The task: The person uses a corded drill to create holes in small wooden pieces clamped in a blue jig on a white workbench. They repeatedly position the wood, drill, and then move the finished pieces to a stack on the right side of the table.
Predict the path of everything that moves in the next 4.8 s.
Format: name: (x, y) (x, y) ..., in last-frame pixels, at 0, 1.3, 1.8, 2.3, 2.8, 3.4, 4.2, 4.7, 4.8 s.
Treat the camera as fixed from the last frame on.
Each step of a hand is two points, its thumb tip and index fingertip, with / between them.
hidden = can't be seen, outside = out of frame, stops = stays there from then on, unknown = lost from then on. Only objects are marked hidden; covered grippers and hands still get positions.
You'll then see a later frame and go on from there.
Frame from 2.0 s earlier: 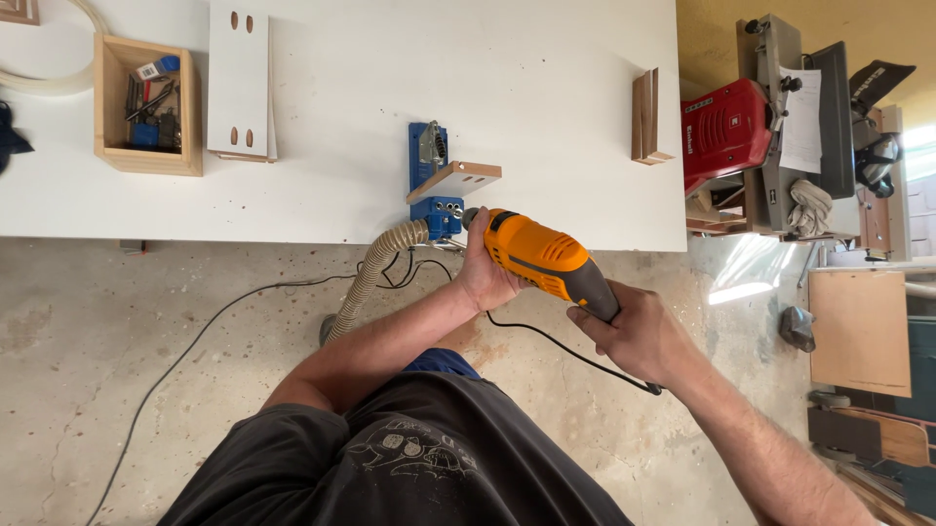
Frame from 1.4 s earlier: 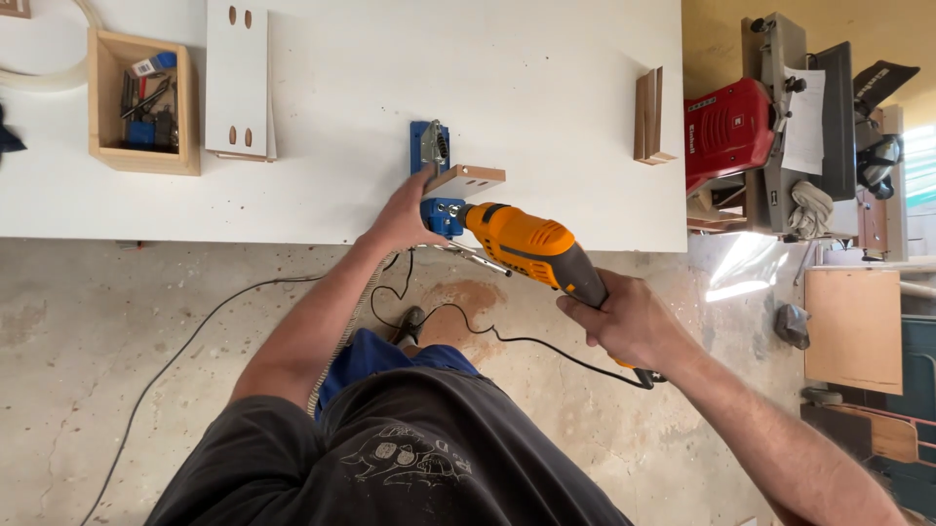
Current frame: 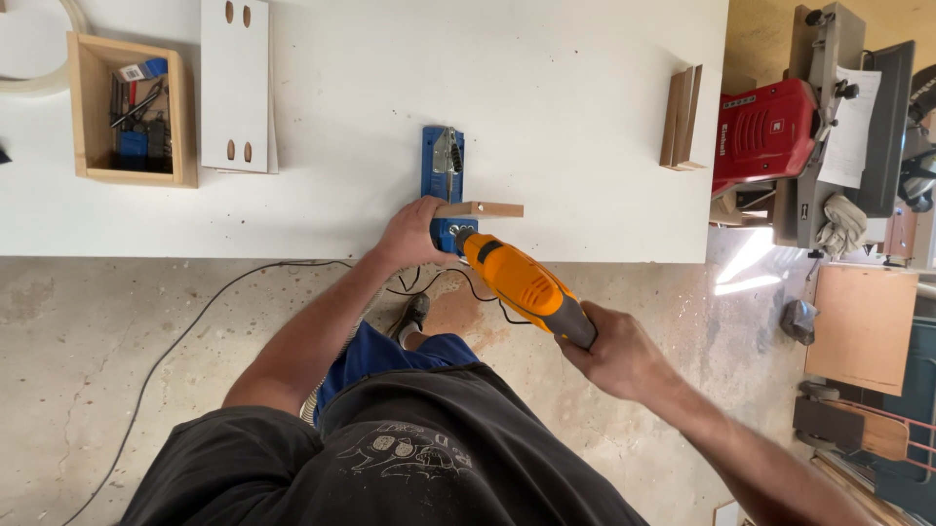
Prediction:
orange corded drill: (521, 282) (596, 366) (589, 362) (577, 341) (548, 289) (536, 283) (558, 326) (725, 415) (722, 407)
left hand: (458, 261)/(446, 206) (459, 265)/(443, 206) (460, 267)/(443, 209) (460, 264)/(443, 207) (459, 261)/(446, 207) (460, 261)/(446, 207) (457, 264)/(441, 207) (485, 227)/(479, 201) (487, 214)/(478, 210)
right hand: (564, 349)/(582, 343) (639, 385)/(646, 381) (631, 380)/(635, 371) (613, 366)/(624, 374) (592, 357)/(613, 348) (579, 348)/(599, 337) (615, 342)/(615, 323) (735, 463)/(735, 454) (713, 450)/(710, 431)

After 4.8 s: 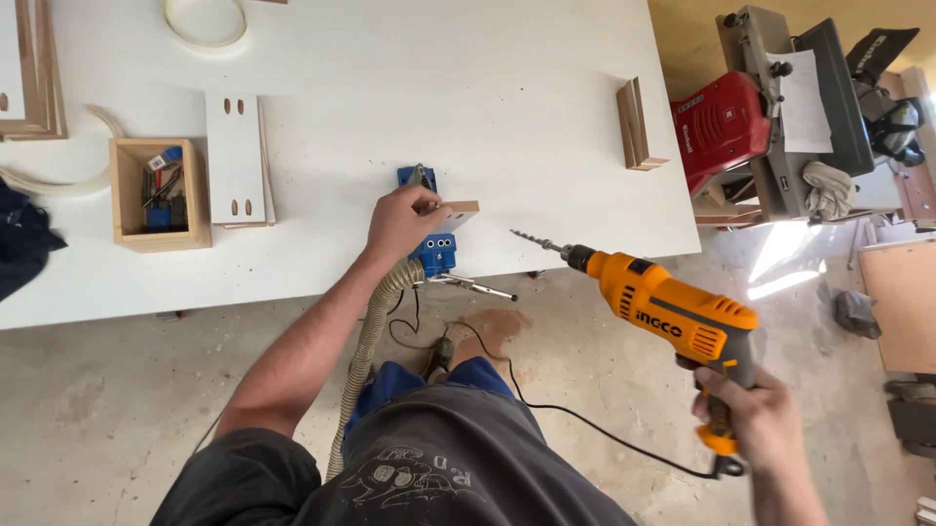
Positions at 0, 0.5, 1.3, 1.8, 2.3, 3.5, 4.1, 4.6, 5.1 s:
orange corded drill: (670, 310) (590, 207) (534, 159) (531, 162) stops
white board with pocket holes: (452, 215) (452, 215) (452, 215) (452, 215) (452, 215) (435, 215) (206, 122) (220, 133) (227, 160)
left hand: (448, 210)/(441, 209) (439, 190)/(434, 197) (437, 206)/(421, 211) (411, 194)/(398, 189) (289, 303)/(263, 319) (429, 231)/(415, 236) (266, 153)/(177, 136) (253, 157)/(187, 137) (423, 218)/(418, 212)
right hand: (699, 377)/(698, 365) (614, 248)/(596, 243) (561, 186)/(550, 184) (554, 188)/(538, 204) (543, 196)/(565, 199) (411, 180)/(406, 170) (482, 209)/(488, 199) (540, 246)/(537, 243) (642, 158)/(662, 153)

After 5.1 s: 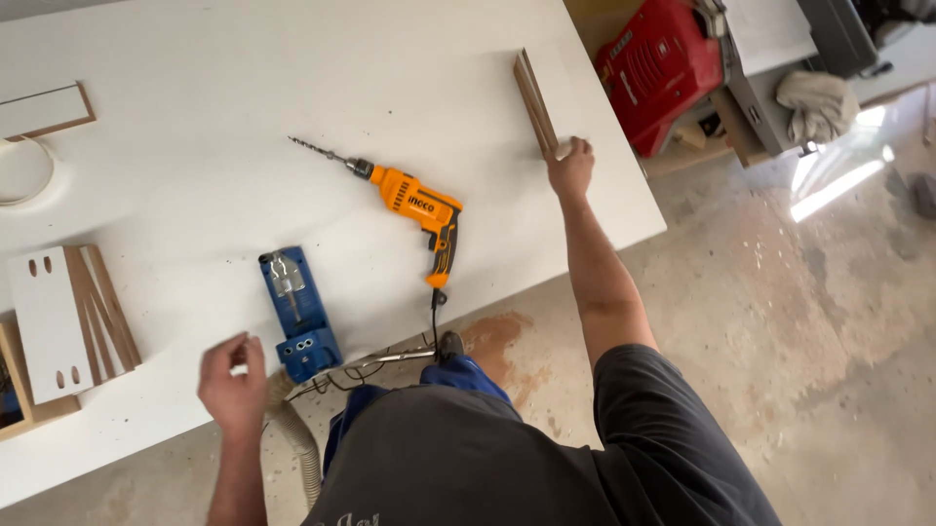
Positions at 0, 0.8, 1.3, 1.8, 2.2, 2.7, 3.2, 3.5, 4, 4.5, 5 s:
plain white board: (548, 102) (437, 172) (285, 288) (285, 311) (295, 320) (297, 323) (296, 323) (294, 325) (291, 329) (278, 333) (270, 345)
left hand: (249, 343)/(244, 336) (383, 288)/(371, 274) (287, 330)/(274, 317) (269, 346)/(261, 320) (268, 353)/(268, 333) (291, 391)/(273, 339) (295, 389)/(271, 340) (301, 389)/(273, 336) (304, 391)/(277, 337) (304, 391)/(270, 339) (309, 389)/(262, 349)
right hand: (548, 151)/(572, 137) (460, 240)/(474, 195) (309, 321)/(313, 310) (286, 342)/(300, 332) (296, 340)/(314, 328) (303, 339)/(316, 322) (303, 337)/(319, 321) (308, 309)/(305, 299) (260, 282)/(247, 280) (265, 287)/(253, 282) (414, 234)/(437, 216)

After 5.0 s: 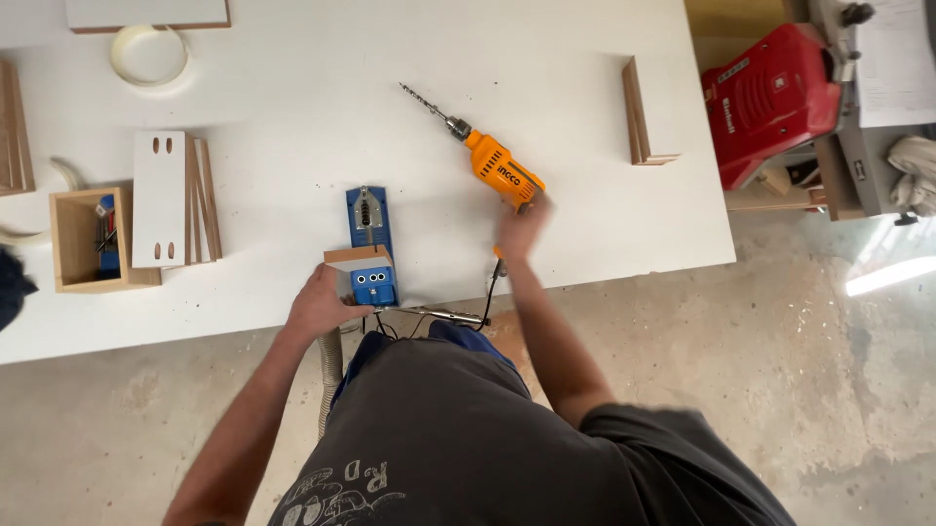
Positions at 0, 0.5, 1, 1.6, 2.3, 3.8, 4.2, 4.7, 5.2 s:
orange corded drill: (505, 171) (510, 164) (474, 308) (443, 408) (405, 377) (377, 339) (384, 330) (376, 329) (373, 345)
left hand: (379, 313)/(342, 267) (417, 328)/(397, 325) (441, 329)/(422, 343) (383, 343)/(429, 373) (356, 311)/(404, 333) (387, 313)/(370, 262) stops
right hand: (504, 197)/(531, 184) (535, 193)/(511, 215) (532, 339)/(524, 314) (447, 502)/(472, 525) (379, 470)/(398, 497) (400, 409)/(416, 419) (411, 404)/(431, 404) (401, 392)/(423, 401) (400, 420)/(426, 424)

